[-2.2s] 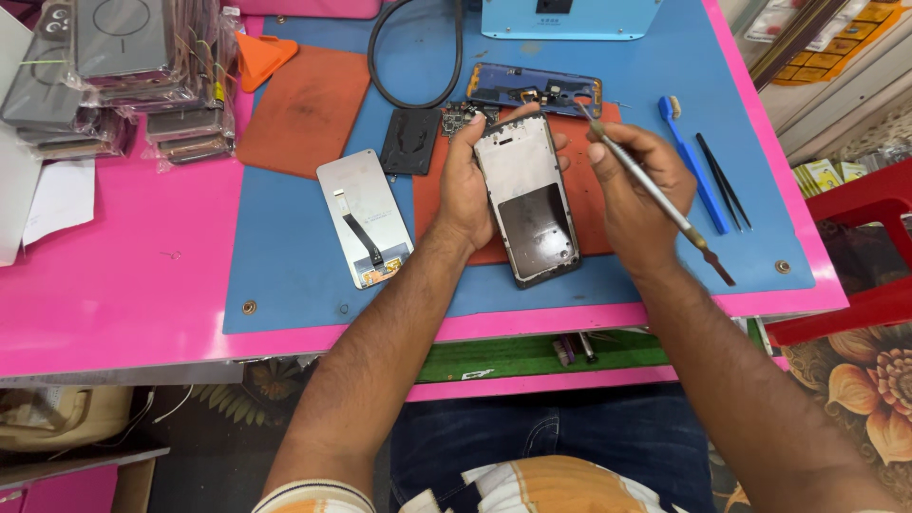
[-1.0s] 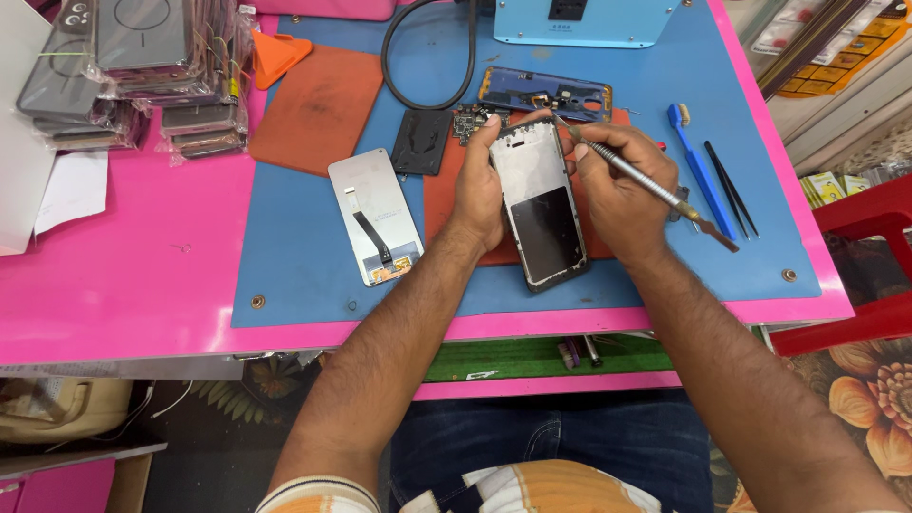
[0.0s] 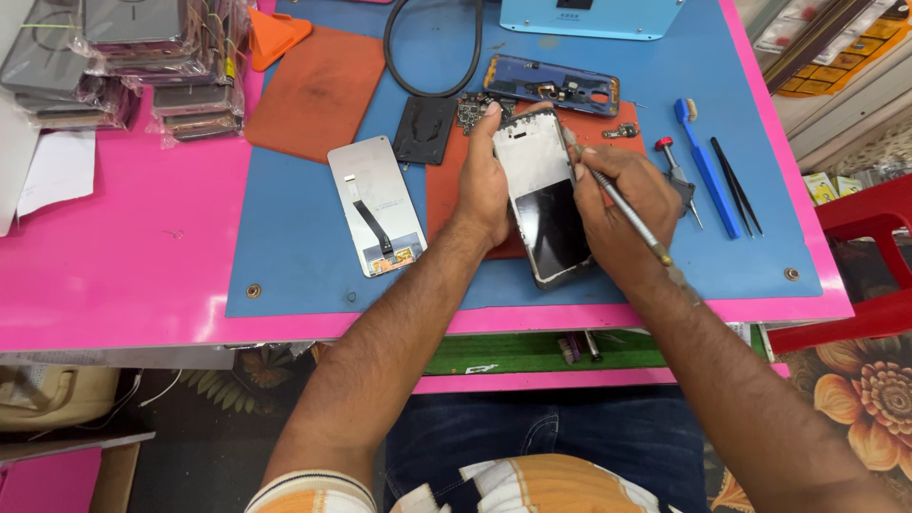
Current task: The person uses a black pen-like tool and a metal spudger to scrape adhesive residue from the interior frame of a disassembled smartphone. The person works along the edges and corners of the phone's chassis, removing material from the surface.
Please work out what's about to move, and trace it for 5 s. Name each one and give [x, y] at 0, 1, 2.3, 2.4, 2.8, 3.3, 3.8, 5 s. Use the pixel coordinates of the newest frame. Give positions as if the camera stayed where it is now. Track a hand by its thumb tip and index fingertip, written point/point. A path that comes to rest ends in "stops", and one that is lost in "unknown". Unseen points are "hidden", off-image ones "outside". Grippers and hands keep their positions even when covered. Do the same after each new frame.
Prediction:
smartphone chassis frame: [542, 198] [541, 212] [542, 219] [542, 220] [543, 225] [539, 221] [540, 227] [539, 229]
metal spudger with flat blades: [637, 224] [694, 172] [673, 166] [668, 165] [662, 165] [693, 167] [658, 160] [678, 170]
left hand: [490, 106]/[548, 104] [505, 107]/[577, 121] [516, 117]/[581, 133] [519, 117]/[583, 137] [524, 120]/[586, 147] [516, 116]/[580, 139] [527, 120]/[583, 159] [519, 117]/[586, 159]
right hand: [580, 166]/[587, 157] [626, 151]/[633, 143] [607, 148]/[612, 144] [603, 151]/[607, 145] [600, 150]/[601, 148] [633, 148]/[634, 148] [590, 150]/[593, 145] [611, 157]/[616, 150]

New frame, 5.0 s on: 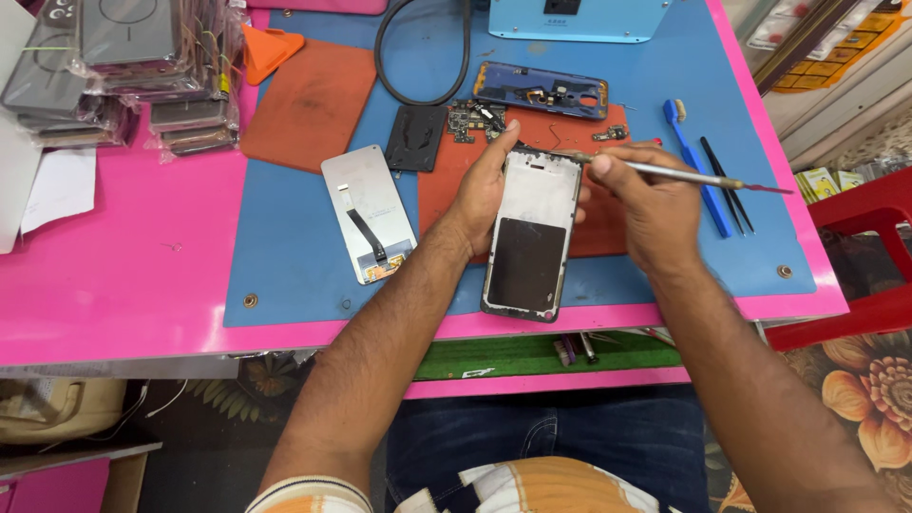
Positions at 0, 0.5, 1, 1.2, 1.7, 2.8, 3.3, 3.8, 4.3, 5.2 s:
metal spudger with flat blades: [667, 172] [654, 170] [675, 175] [687, 181] [694, 188] [672, 186] [671, 189] [687, 189] [682, 194] [654, 190]
left hand: [508, 123]/[576, 163] [504, 117]/[585, 164] [502, 117]/[588, 167] [502, 117]/[588, 164] [509, 118]/[585, 165] [519, 121]/[590, 165] [522, 122]/[590, 171] [522, 122]/[594, 177] [519, 122]/[589, 173] [535, 129]/[586, 187]
right hand: [600, 161]/[605, 154] [589, 161]/[595, 153] [610, 165]/[613, 160] [627, 173]/[630, 166] [627, 178]/[630, 169] [614, 177]/[620, 167] [608, 180]/[616, 168] [628, 175]/[631, 169] [624, 178]/[626, 171] [590, 180]/[596, 171]

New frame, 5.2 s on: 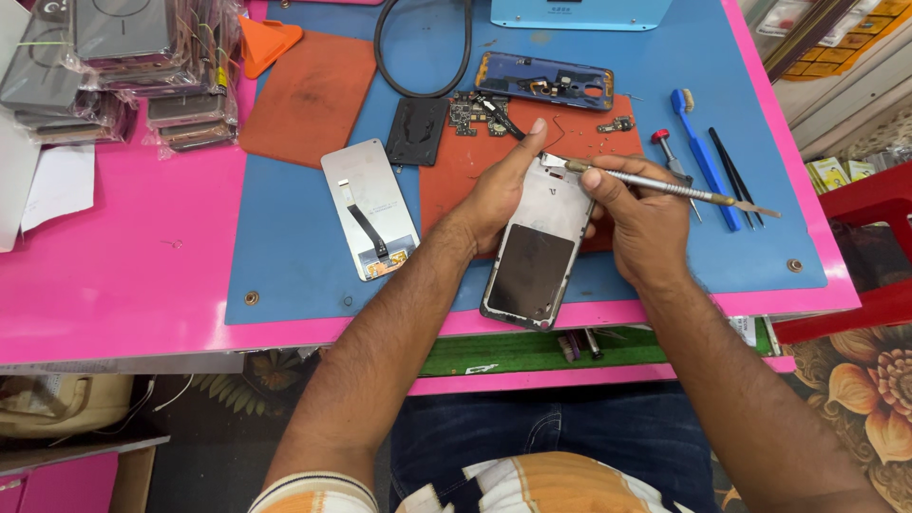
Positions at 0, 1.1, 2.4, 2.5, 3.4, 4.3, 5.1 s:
smartphone chassis frame: [539, 241] [534, 244] [533, 241] [533, 241] [535, 235] [543, 181] [492, 152]
metal spudger with flat blades: [657, 185] [656, 188] [670, 174] [623, 161] [648, 164] [652, 150] [614, 239]
left hand: [536, 123]/[587, 182] [528, 120]/[591, 190] [516, 108]/[590, 202] [519, 108]/[590, 201] [510, 105]/[587, 195] [544, 149]/[569, 170] [454, 98]/[537, 109]
right hand: [592, 175]/[598, 166] [596, 177]/[599, 170] [618, 149]/[613, 131] [577, 153]/[577, 134] [594, 134]/[616, 132] [604, 123]/[632, 110] [610, 224]/[580, 210]

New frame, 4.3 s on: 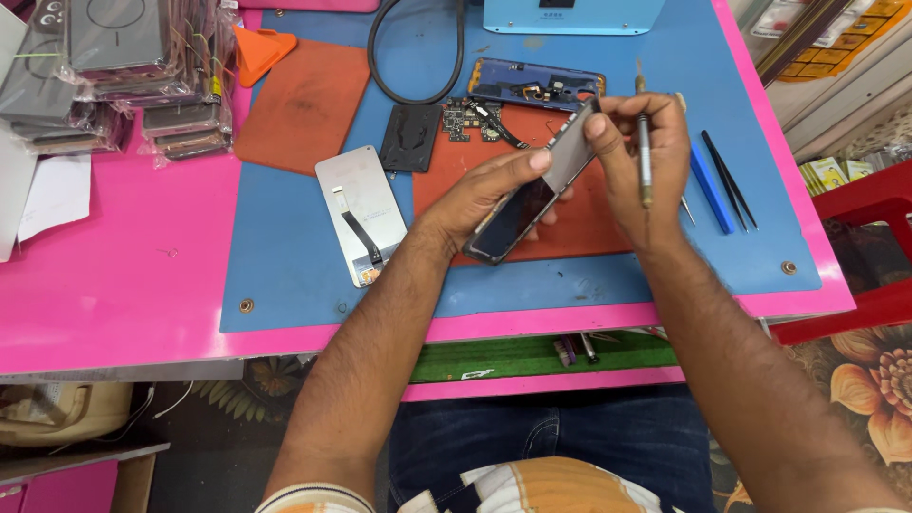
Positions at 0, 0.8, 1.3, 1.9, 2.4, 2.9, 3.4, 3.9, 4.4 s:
smartphone chassis frame: [536, 182] [484, 154] [490, 168] [516, 131] [464, 180] [468, 185] [470, 186] [472, 186] [479, 186]
metal spudger with flat blades: [644, 150] [609, 240] [660, 190] [648, 166] [655, 236] [645, 241] [644, 241] [660, 227] [669, 215]
left hand: [535, 150]/[562, 171] [445, 101]/[529, 110] [457, 107]/[540, 130] [525, 195]/[536, 172] [506, 188]/[520, 175] [515, 194]/[524, 182] [518, 196]/[529, 176] [520, 195]/[534, 178] [520, 200]/[540, 186]
right hand: [596, 123]/[623, 110] [604, 224]/[573, 211] [612, 180]/[633, 167] [604, 149]/[631, 137] [620, 198]/[618, 166] [600, 206]/[605, 199] [597, 203]/[604, 196] [614, 200]/[612, 191] [625, 196]/[619, 190]

